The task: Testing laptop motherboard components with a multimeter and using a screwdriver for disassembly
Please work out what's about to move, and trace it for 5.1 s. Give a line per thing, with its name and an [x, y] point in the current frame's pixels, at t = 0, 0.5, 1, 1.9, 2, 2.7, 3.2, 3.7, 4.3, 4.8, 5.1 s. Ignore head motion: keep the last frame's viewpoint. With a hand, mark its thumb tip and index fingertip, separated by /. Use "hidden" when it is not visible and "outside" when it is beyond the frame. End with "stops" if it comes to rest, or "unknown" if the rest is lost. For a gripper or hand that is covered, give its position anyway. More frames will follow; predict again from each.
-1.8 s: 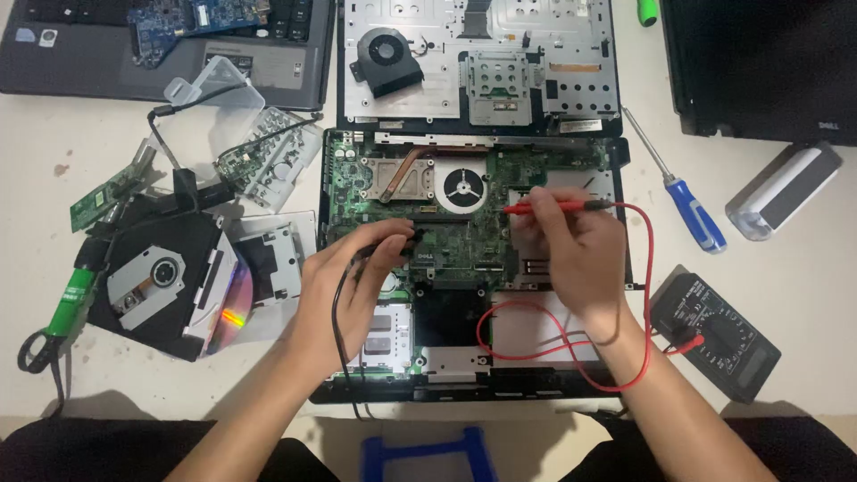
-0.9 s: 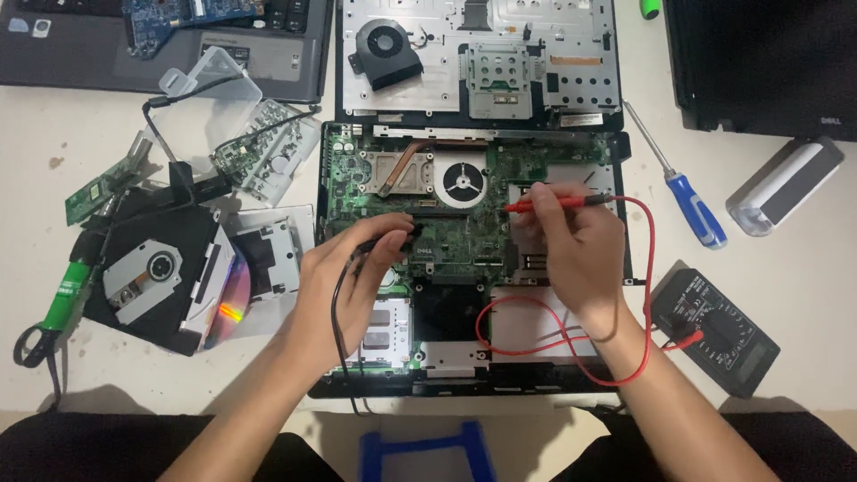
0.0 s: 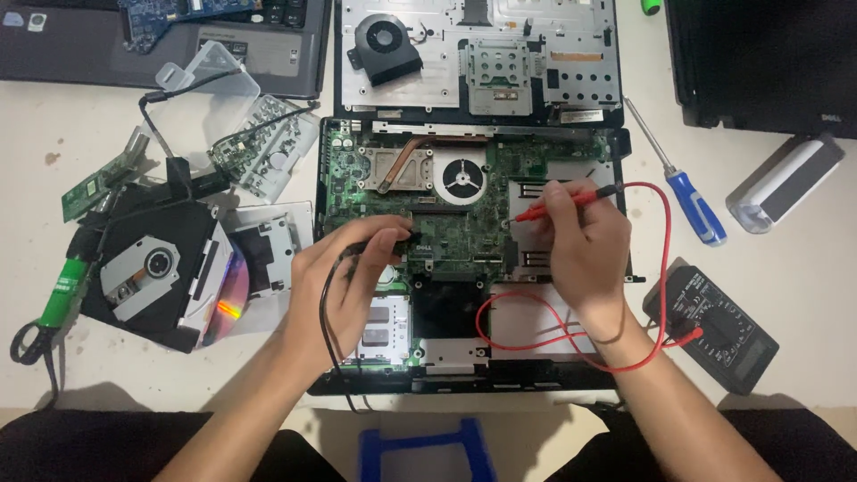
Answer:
red multimeter probe: [560, 205] [561, 204] [500, 242] [495, 241] [495, 241] [527, 231] [517, 235] [502, 235] stops
black multimeter probe: [379, 246] [384, 248] [397, 252] [398, 247] [398, 248] [379, 241] [390, 239] [397, 237] stops
left hand: [390, 228]/[412, 229] [392, 227]/[419, 233] [415, 245]/[429, 235] [413, 239]/[429, 229] [413, 240]/[429, 231] [397, 233]/[412, 228] [407, 236]/[416, 230] [416, 244]/[423, 232] [413, 240]/[426, 232] stops
right hand: [555, 185]/[538, 210] [553, 187]/[536, 212] [477, 229]/[469, 240] [475, 227]/[464, 230] [476, 228]/[466, 232] [512, 214]/[499, 221] [505, 222]/[497, 228] [491, 223]/[485, 224] [490, 216]/[479, 225] [497, 215]/[477, 231] [496, 215]/[477, 231]

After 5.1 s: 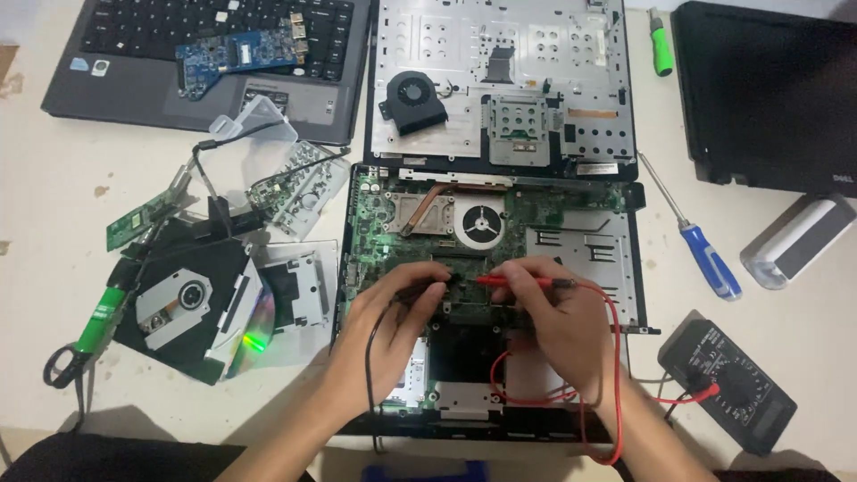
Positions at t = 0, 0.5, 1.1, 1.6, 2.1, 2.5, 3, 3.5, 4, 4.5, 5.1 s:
red multimeter probe: [520, 281] [525, 283] [520, 285] [515, 286] [572, 265] [553, 273] stops
black multimeter probe: [422, 287] [413, 285] [420, 289] [422, 288] [399, 279] [350, 275] [363, 272] [328, 259] stops
left hand: [436, 288]/[450, 281] [431, 288]/[444, 278] [434, 280]/[447, 271] [437, 281]/[450, 270] [409, 274]/[422, 268] [365, 265]/[375, 270] [380, 266]/[382, 272] [342, 247]/[352, 257] [355, 246]/[355, 270] [351, 251]/[345, 274] [354, 252]/[352, 267]
right hand: [512, 266]/[492, 280] [517, 269]/[497, 277] [499, 274]/[485, 274] [496, 271]/[486, 270] [556, 244]/[540, 262] [539, 258]/[523, 277] stops

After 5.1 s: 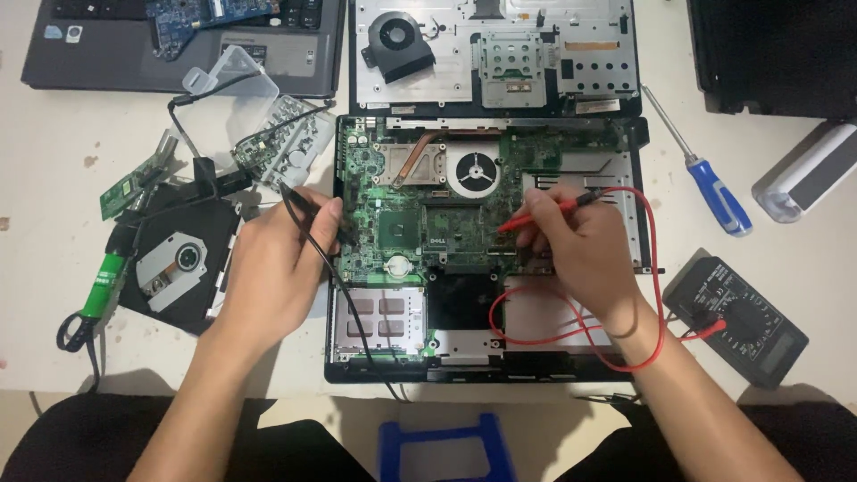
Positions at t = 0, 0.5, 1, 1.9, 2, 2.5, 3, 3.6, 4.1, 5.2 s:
red multimeter probe: [545, 213] [545, 212] [545, 213] [545, 213] [546, 212] [545, 213] [543, 213] [545, 233] [492, 295] [495, 295]
black multimeter probe: [316, 214] [323, 220] [353, 230] [345, 227] [348, 228] [351, 231] [356, 232] [378, 248] [393, 266] [393, 263]
left hand: [337, 204]/[338, 221] [342, 210]/[344, 228] [383, 230]/[381, 244] [363, 217]/[370, 243] [370, 219]/[374, 244] [370, 220]/[374, 239] [374, 226]/[379, 238] [402, 242]/[407, 249] [421, 257]/[420, 274] [420, 261]/[421, 277]
right hand: [530, 197]/[514, 225] [529, 193]/[513, 223] [532, 196]/[516, 224] [528, 195]/[514, 223] [528, 193]/[515, 223] [529, 193]/[514, 221] [530, 191]/[514, 220] [523, 210]/[512, 248] [468, 287]/[466, 298] [468, 294]/[468, 305]

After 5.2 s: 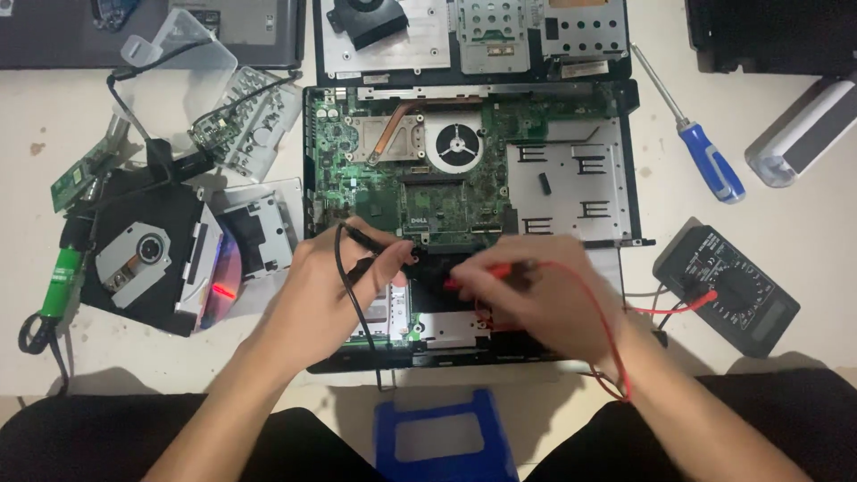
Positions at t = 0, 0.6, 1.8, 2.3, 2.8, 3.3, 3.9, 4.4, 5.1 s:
red multimeter probe: [485, 274] [476, 289] [531, 241] [504, 255] [506, 246] [514, 243] [511, 265] [484, 292] [467, 307]
black multimeter probe: [375, 245] [378, 252] [368, 241] [387, 250] [402, 252] [382, 227] [372, 247] [338, 220] [281, 214]
left hand: [403, 242]/[405, 259] [405, 248]/[404, 262] [399, 237]/[399, 246] [411, 254]/[405, 241] [420, 258]/[416, 257] [401, 236]/[391, 229] [382, 239]/[372, 253] [357, 218]/[367, 243] [289, 202]/[330, 230]
right hand: [456, 275]/[456, 286] [451, 288]/[446, 302] [505, 233]/[496, 249] [479, 251]/[490, 259] [478, 247]/[500, 254] [481, 244]/[494, 251] [492, 251]/[483, 290] [460, 295]/[449, 294] [452, 299]/[440, 308]

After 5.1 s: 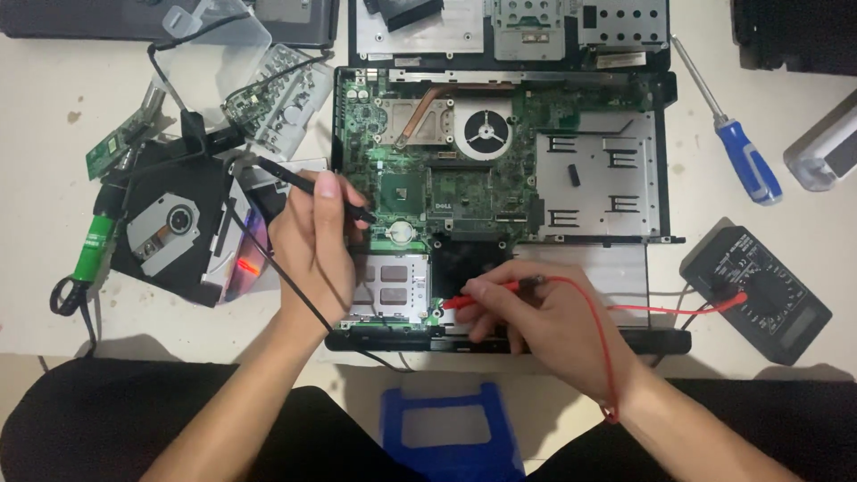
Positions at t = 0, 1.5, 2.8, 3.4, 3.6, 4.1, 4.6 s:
red multimeter probe: [487, 293] [490, 290] [487, 290] [490, 286] [491, 287] [490, 285] [493, 214]
black multimeter probe: [311, 189] [307, 193] [296, 193] [289, 196] [286, 195] [287, 192] [273, 181]
left hand: [320, 176]/[356, 208] [310, 181]/[348, 204] [271, 174]/[319, 194] [248, 186]/[300, 191] [245, 185]/[295, 190] [247, 184]/[298, 188] [253, 176]/[286, 165]
right hand: [473, 284]/[460, 293] [476, 277]/[467, 293] [475, 278]/[462, 295] [477, 272]/[466, 294] [477, 272]/[466, 296] [478, 270]/[464, 293] [479, 208]/[461, 212]

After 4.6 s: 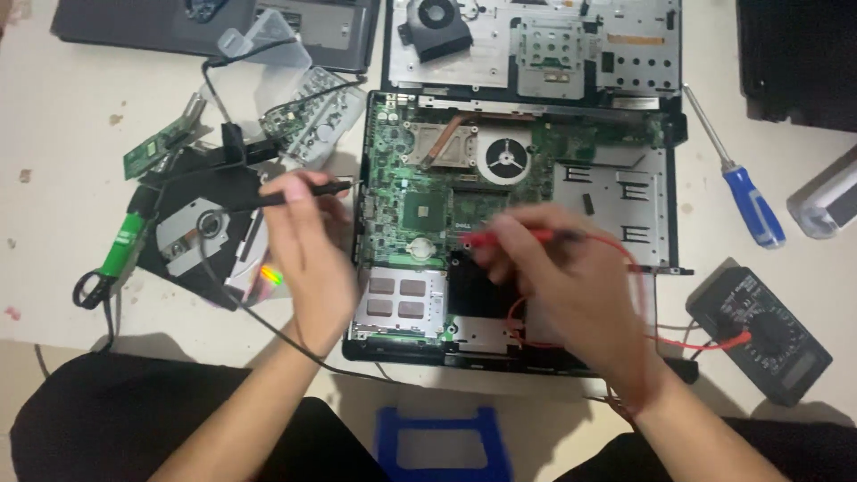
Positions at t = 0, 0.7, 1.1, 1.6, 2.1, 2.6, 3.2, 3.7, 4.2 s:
red multimeter probe: [516, 237] [391, 179] [395, 182] [431, 162] [415, 176] stops
right hand: [503, 230]/[484, 234] [373, 170]/[381, 199] [380, 166]/[392, 200] [416, 141]/[410, 172] [400, 157]/[395, 191] [401, 156]/[396, 187] [399, 149]/[398, 187] [401, 157]/[398, 192] [396, 156]/[400, 197]

